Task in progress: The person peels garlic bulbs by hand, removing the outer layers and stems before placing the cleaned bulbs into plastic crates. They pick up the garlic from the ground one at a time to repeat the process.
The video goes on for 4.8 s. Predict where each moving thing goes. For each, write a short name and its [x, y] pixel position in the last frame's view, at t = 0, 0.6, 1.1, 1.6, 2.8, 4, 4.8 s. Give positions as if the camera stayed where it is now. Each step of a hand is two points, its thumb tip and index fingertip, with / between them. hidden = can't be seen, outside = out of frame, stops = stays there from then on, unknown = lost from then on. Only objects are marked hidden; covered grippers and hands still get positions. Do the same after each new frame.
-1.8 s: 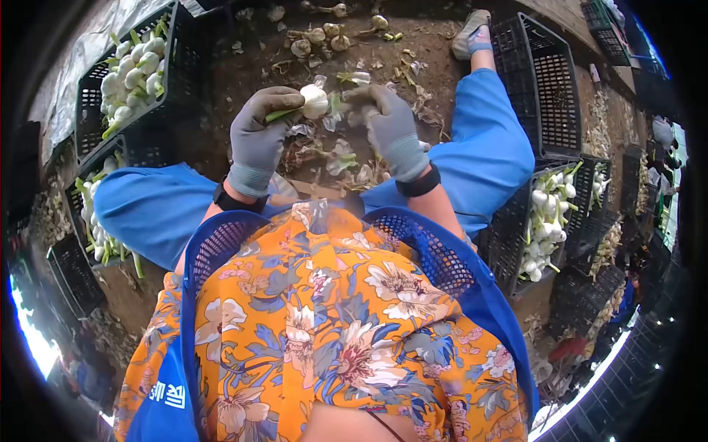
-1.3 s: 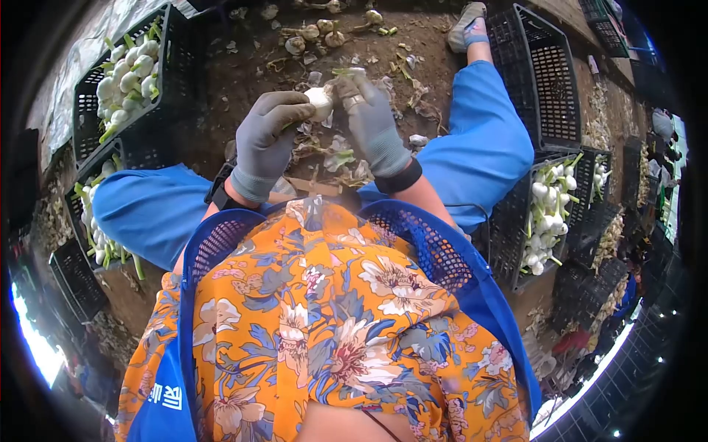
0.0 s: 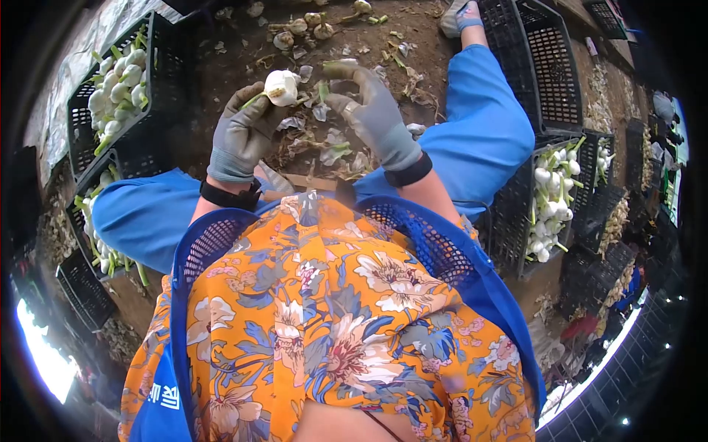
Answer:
garlic bulb with stem: [281, 87] [390, 87] hidden hidden hidden hidden hidden
garlic bulb with stem: [362, 7] [362, 7] [362, 7] [343, 9] [284, 111] [326, 111] [283, 104]
left hand: [259, 101]/[262, 86] [320, 118]/[321, 75] [295, 103]/[304, 95] [274, 93]/[263, 86] [301, 127]/[281, 84] [306, 122]/[317, 105] [288, 116]/[289, 82]
right hand: [325, 96]/[323, 81] [406, 87]/[391, 71] [524, 72]/[518, 62] [341, 15]/[340, 17] [305, 96]/[300, 90] [327, 101]/[278, 110] [316, 90]/[303, 89]

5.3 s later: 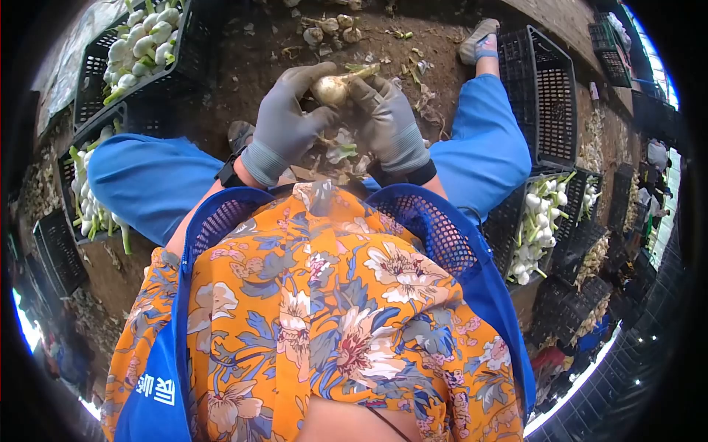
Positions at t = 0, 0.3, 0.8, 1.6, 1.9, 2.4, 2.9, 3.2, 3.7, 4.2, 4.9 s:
garlic bulb with stem: [330, 91] [332, 92] [331, 92] [329, 93] [333, 94] [362, 85] hidden hidden hidden hidden hidden
garlic bulb with stem: [352, 34] [352, 34] [352, 34] [352, 34] [352, 34] [352, 34] [352, 34] [352, 34] [314, 55] [321, 82] [321, 88]
left hand: [329, 108]/[328, 68] [322, 85]/[340, 75] [333, 88]/[335, 76] [312, 86]/[315, 84] [315, 93]/[318, 86] [317, 80]/[338, 75] [342, 102]/[351, 101] [318, 97]/[326, 100] [317, 70]/[295, 37] [326, 106]/[313, 59] [301, 65]/[335, 80]
right hand: [358, 82]/[347, 77] [355, 91]/[349, 82] [353, 95]/[346, 87] [394, 84]/[396, 76] [345, 87]/[348, 71] [386, 85]/[372, 75] [573, 205]/[579, 204] [409, 45]/[413, 40] [340, 34]/[328, 44] [345, 70]/[337, 66] [354, 97]/[350, 82]

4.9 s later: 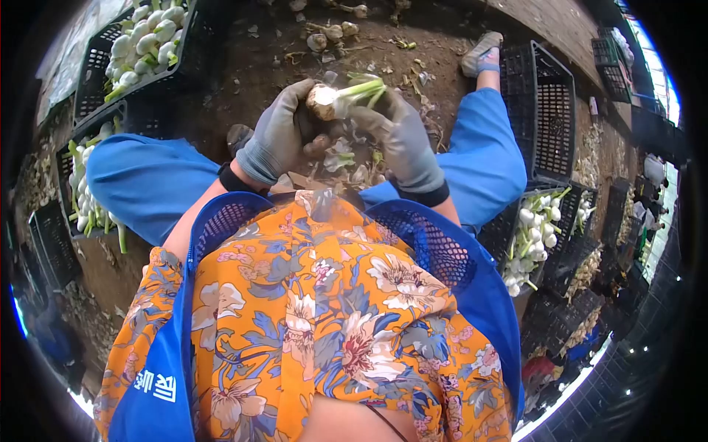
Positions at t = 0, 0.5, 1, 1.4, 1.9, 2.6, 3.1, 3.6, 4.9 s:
garlic bulb with stem: [324, 102] [336, 105] [333, 109] [346, 100] [339, 106] [338, 99] [372, 110] hidden hidden
garlic bulb with stem: [333, 33] [333, 33] [333, 33] [333, 33] [333, 33] [333, 33] [333, 33] [333, 33] [334, 109]
left hand: [305, 77]/[338, 94] [331, 110]/[344, 93] [336, 121]/[337, 96] [336, 109]/[340, 93] [324, 104]/[326, 105] [318, 106]/[321, 99] [342, 117]/[349, 102] [339, 115]/[346, 123] [337, 124]/[327, 84]
right hand: [356, 113]/[353, 97] [377, 103]/[371, 96] [355, 113]/[358, 104] [369, 100]/[368, 101] [413, 96]/[416, 94] [383, 105]/[389, 98] [395, 110]/[392, 85] [552, 255]/[555, 250] [338, 97]/[339, 93]

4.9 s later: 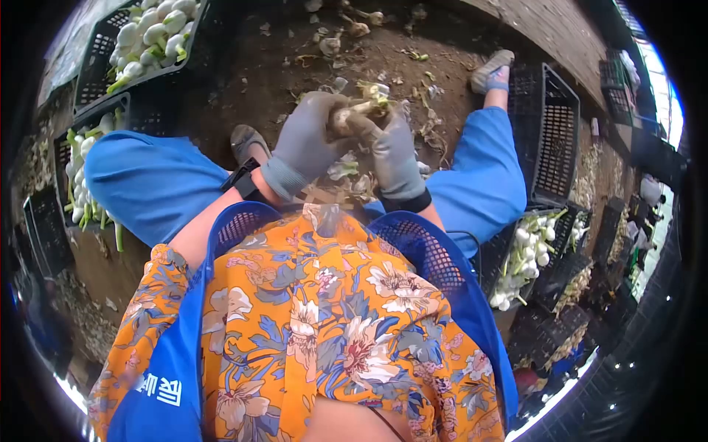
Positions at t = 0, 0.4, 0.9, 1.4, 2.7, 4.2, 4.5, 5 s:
garlic bulb with stem: [345, 120] [348, 123] [336, 122] [352, 127] [354, 122] [537, 286] hidden hidden
left hand: [350, 139]/[344, 99] [350, 142]/[350, 108] [326, 103]/[364, 123] [336, 106]/[366, 126] [326, 128]/[341, 116] [356, 123]/[361, 124] [348, 123]/[355, 120] [322, 108]/[322, 102]
right hand: [356, 115]/[356, 109] [375, 126]/[367, 118] [395, 134]/[391, 121] [378, 136]/[373, 125] [388, 135]/[393, 118] [546, 280]/[546, 273] [534, 156]/[534, 148] [380, 20]/[379, 15]

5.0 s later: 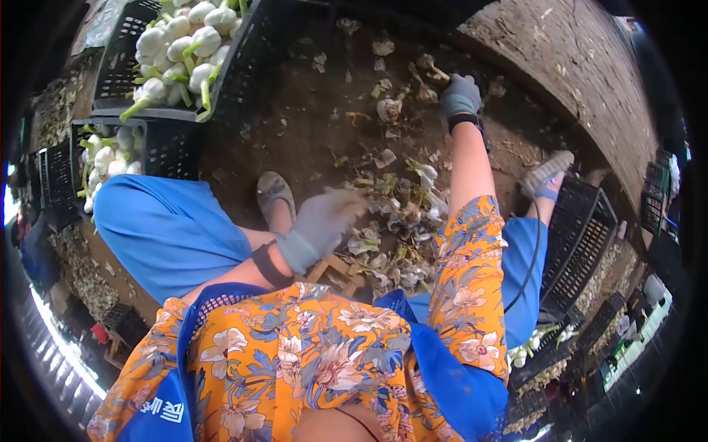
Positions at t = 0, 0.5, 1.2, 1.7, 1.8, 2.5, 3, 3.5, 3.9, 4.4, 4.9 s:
garlic bulb with stem: [454, 81] [375, 267] [372, 294] [396, 304] [397, 305] [383, 282] [382, 290] [386, 289] [395, 277] [409, 302] [490, 406]
left hand: [359, 218]/[361, 202] [374, 268]/[382, 239] [362, 262]/[392, 283] [361, 287]/[392, 276] [373, 276]/[390, 272] [365, 276]/[373, 263] [366, 278]/[374, 266] [358, 276]/[369, 263] [360, 266]/[377, 261] [379, 290]/[393, 276] [380, 284]/[393, 275]
right hand: [454, 89]/[454, 81] [413, 250]/[396, 238] [410, 286]/[412, 276] [427, 299]/[416, 295] [429, 303]/[417, 297] [397, 263]/[399, 251] [396, 284]/[403, 281] [430, 266]/[431, 258] [413, 311]/[429, 303] [455, 302]/[469, 291] [504, 411]/[506, 398]

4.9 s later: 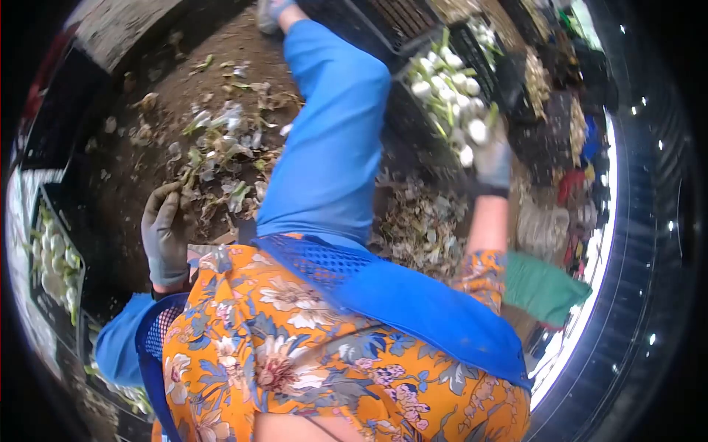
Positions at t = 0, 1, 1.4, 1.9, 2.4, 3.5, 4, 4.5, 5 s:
garlic bulb with dry stem: [175, 39] [148, 83] [130, 204] [143, 213] [139, 219] [144, 219] [146, 216] [154, 209] [167, 206]
left hand: [172, 198]/[176, 185] [145, 186]/[142, 184] [154, 202]/[122, 193] [166, 209]/[140, 192] [157, 212]/[135, 196] [161, 213]/[138, 201] [164, 214]/[138, 202] [159, 217]/[153, 198] [147, 216]/[164, 193]
right hand: [498, 115]/[479, 107] [148, 75]/[147, 77] [136, 180]/[144, 179] [155, 184]/[151, 185] [157, 197]/[150, 192] [160, 195]/[154, 174] [172, 171]/[172, 146] [191, 156]/[185, 138] [196, 148]/[189, 137]

